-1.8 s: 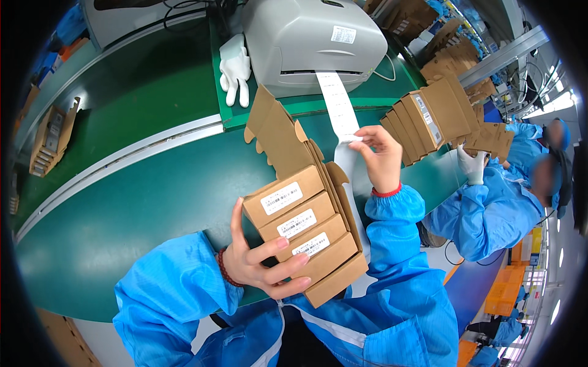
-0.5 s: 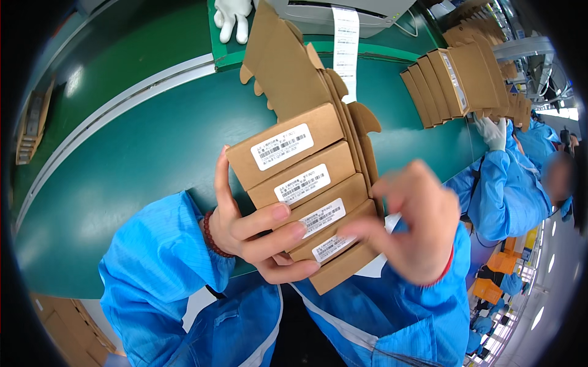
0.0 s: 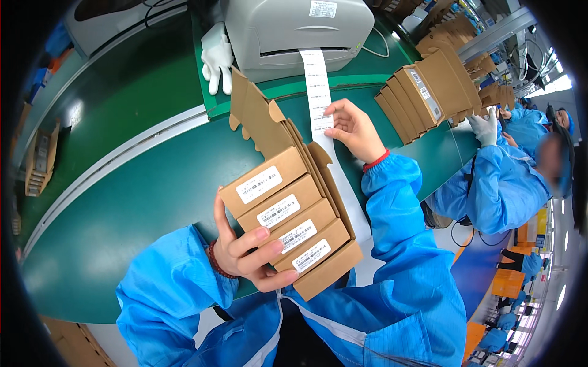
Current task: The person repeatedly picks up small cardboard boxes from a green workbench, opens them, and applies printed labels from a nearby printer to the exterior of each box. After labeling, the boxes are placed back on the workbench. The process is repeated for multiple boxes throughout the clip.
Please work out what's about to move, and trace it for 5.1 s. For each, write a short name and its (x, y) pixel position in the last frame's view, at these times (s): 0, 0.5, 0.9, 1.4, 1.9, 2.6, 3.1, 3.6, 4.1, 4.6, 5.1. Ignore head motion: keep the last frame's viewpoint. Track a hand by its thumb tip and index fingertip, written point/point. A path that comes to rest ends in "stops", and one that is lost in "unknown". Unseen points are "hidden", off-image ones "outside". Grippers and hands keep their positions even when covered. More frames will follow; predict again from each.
stack of five cardboard boxes: (289, 220) (294, 219) (290, 222) (292, 219) (294, 216) (306, 221) (298, 220) (289, 218) (305, 219) (301, 216) (271, 179)
white label backing strip: (322, 128) (360, 117) (340, 134) stops
white barcode label: (311, 256) (315, 252) (315, 250) (314, 249) (314, 247) (318, 256) (317, 254) (318, 256) (325, 257) (333, 258) (322, 195)
white barcode label: hidden (364, 112) (351, 263) (327, 274) (332, 267) (329, 274) (325, 280) (334, 274) (339, 274) (344, 274) (337, 212)
left hand: (293, 270)/(296, 275) (297, 261)/(302, 271) (299, 256)/(300, 272) unknown
right hand: (326, 131)/(326, 113) (368, 120)/(372, 117) (359, 260)/(368, 254) (339, 269)/(349, 261) (358, 222)/(374, 204) (371, 279)/(378, 280) (363, 267)/(368, 259) (347, 285)/(339, 231) (355, 311)/(367, 298) (357, 295)/(368, 260) (257, 101)/(245, 82)

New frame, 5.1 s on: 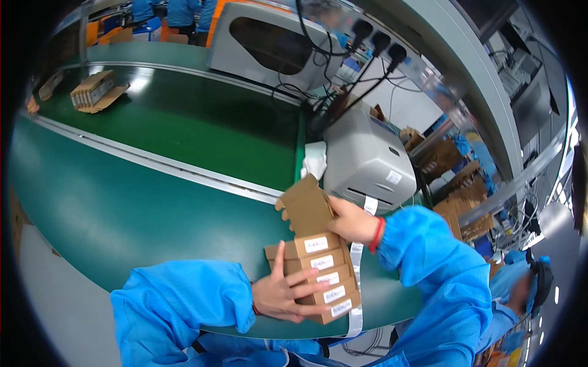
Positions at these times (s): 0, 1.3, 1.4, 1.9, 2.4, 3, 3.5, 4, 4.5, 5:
stack of five cardboard boxes: (317, 271) (239, 134) stops
stack of four cardboard boxes: (450, 218) (450, 218) (426, 251) (427, 258) (340, 278) (311, 283) (311, 285) (285, 302) (303, 301) (315, 288)
white label backing strip: (356, 257) (356, 257) (356, 257) (356, 257) (356, 257) (356, 257) (356, 257) (343, 256) (366, 251) (350, 234)
white barcode label: hidden hidden hidden hidden hidden hidden hidden hidden (369, 249) (323, 286)
left hand: (306, 318)/(327, 310) (208, 150)/(205, 151) (210, 162)/(208, 161) (272, 253)/(286, 250) (302, 323)/(323, 333) (291, 318)/(305, 336) (292, 327)/(307, 338) (268, 307)/(266, 262) (282, 323)/(278, 274) (299, 324)/(296, 275)
right hand: (320, 220)/(314, 202) (428, 267)/(438, 267) (428, 260)/(431, 261) (421, 267)/(420, 259) (359, 296)/(356, 285) (334, 313)/(336, 311) (332, 331)/(339, 299) (349, 253)/(352, 235) (374, 252)/(376, 249) (333, 284)/(339, 276)

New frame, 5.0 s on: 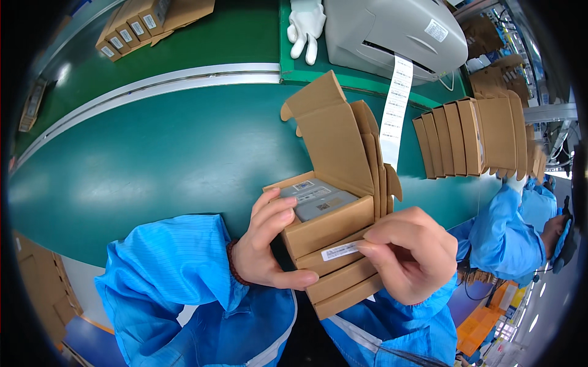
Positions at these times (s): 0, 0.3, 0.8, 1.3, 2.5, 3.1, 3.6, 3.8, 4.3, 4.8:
stack of four cardboard boxes: (331, 240) (331, 239) (334, 232) (337, 229) (336, 234) (341, 233) (335, 233) (340, 237) (331, 233) (336, 233)
white label backing strip: (390, 138) (390, 138) (390, 138) (390, 138) (390, 138) (390, 138) (390, 138) (390, 138) (405, 137) (422, 143)
white barcode label: (342, 250) (332, 228) (335, 219) (336, 213) (338, 215) (342, 212) (337, 211) (337, 215) (328, 211) (335, 210)
white barcode label: hidden hidden hidden hidden hidden (351, 242) (354, 235) (345, 247) (337, 243) (344, 242)
white barcode label: hidden hidden hidden hidden hidden hidden hidden hidden (409, 131) (454, 184)
left hand: (312, 284)/(297, 219) (315, 276)/(312, 230) (320, 271)/(317, 224) (317, 265)/(296, 196) (316, 273)/(312, 221) (321, 268)/(303, 190) (313, 265)/(293, 187) (310, 265)/(292, 187) (313, 262)/(298, 197) (308, 257)/(289, 185)
right hand: (360, 242)/(373, 233) (353, 225)/(365, 218) (357, 213)/(368, 205) (373, 194)/(422, 169) (454, 178)/(454, 181) (369, 237)/(380, 228) (369, 231)/(392, 213) (438, 171)/(460, 163) (409, 135)/(414, 126) (449, 194)/(459, 189)

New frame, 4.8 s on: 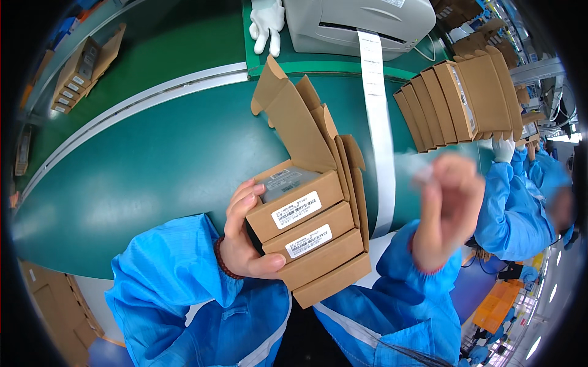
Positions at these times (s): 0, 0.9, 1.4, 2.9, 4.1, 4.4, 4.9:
stack of four cardboard boxes: (306, 229) (303, 229) (314, 237) (336, 232) (354, 231) (359, 228) (357, 243)
white barcode label: (296, 210) (302, 206) (306, 209) (313, 192) (331, 189) (335, 190) (352, 220)
white barcode label: (309, 241) (313, 238) (316, 241) (325, 227) (342, 224) (345, 225) (359, 254)
white barcode label: (423, 172) (317, 268) (328, 266) (338, 255) (354, 252) (357, 252) (366, 278)
white barcode label: hidden hidden hidden (400, 276) (366, 278) stops
left hand: (276, 259)/(247, 193) (293, 267)/(278, 234) (297, 272)/(279, 229) (313, 266)/(301, 226) (322, 262)/(319, 217) (321, 263)/(320, 217) (321, 277)/(319, 232)
right hand: (418, 185)/(429, 178) (332, 265)/(342, 257) (413, 166)/(431, 167) (420, 274)/(425, 268) (376, 265)/(402, 248) (384, 258)/(404, 241) (391, 308)/(394, 298)

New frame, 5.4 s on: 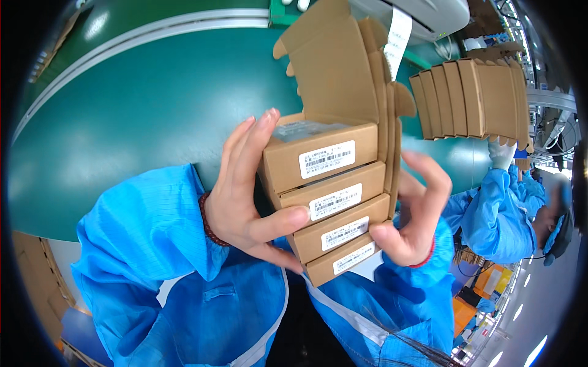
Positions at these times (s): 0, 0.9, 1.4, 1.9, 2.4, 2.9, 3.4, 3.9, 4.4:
stack of four cardboard boxes: (331, 197) outside outside hidden hidden hidden hidden hidden hidden
stack of five cardboard boxes: (450, 101) (450, 101) (450, 101) (450, 93) (406, 115) (341, 149) (324, 178) (320, 171) (347, 160)
white barcode label: (327, 160) outside hidden hidden hidden hidden hidden hidden hidden
white barcode label: (335, 202) outside hidden hidden hidden hidden hidden hidden hidden
white barcode label: (345, 233) outside hidden hidden hidden hidden hidden hidden hidden
white barcode label: (354, 258) outside hidden hidden hidden hidden hidden hidden hidden
left hand: (300, 253)/(305, 220) (180, 2)/outside outside outside (333, 172)/(363, 220) (313, 229)/(359, 255) (304, 223)/(335, 257) (287, 215)/(313, 252) (351, 198)/(372, 207)
right hand: (364, 229)/(397, 157) outside (480, 25)/outside (479, 115)/(474, 105) (471, 142)/(461, 125) (414, 186)/(414, 159) (394, 208)/(401, 178) (395, 202)/(401, 173) (390, 83)/(385, 104)

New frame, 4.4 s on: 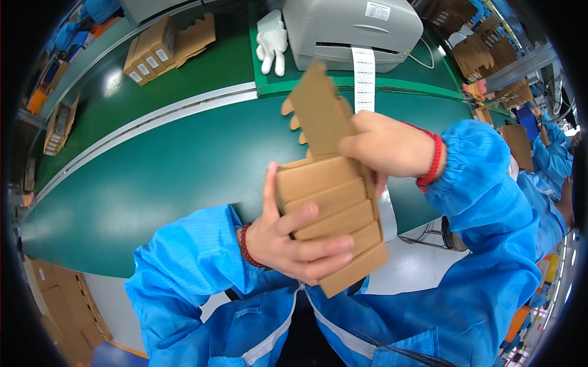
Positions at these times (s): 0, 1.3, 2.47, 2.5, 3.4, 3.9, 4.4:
stack of five cardboard boxes: (329, 220) (327, 214) stops
white label backing strip: (365, 96) (401, 129) (331, 77) (331, 77) (374, 124) (400, 124) (352, 110)
white barcode label: hidden (405, 131) (307, 181) (307, 180) (311, 179) (316, 179) (317, 180)
white barcode label: hidden hidden hidden hidden (375, 120) (406, 121) (313, 205)
left hand: (333, 252)/(345, 258) (326, 257)/(334, 255) stops
right hand: (339, 147)/(348, 164) (412, 141)/(414, 136) (324, 177)/(331, 168) (324, 177)/(330, 168) (377, 128)/(384, 105) (417, 129)/(415, 128) (332, 201)/(338, 193)

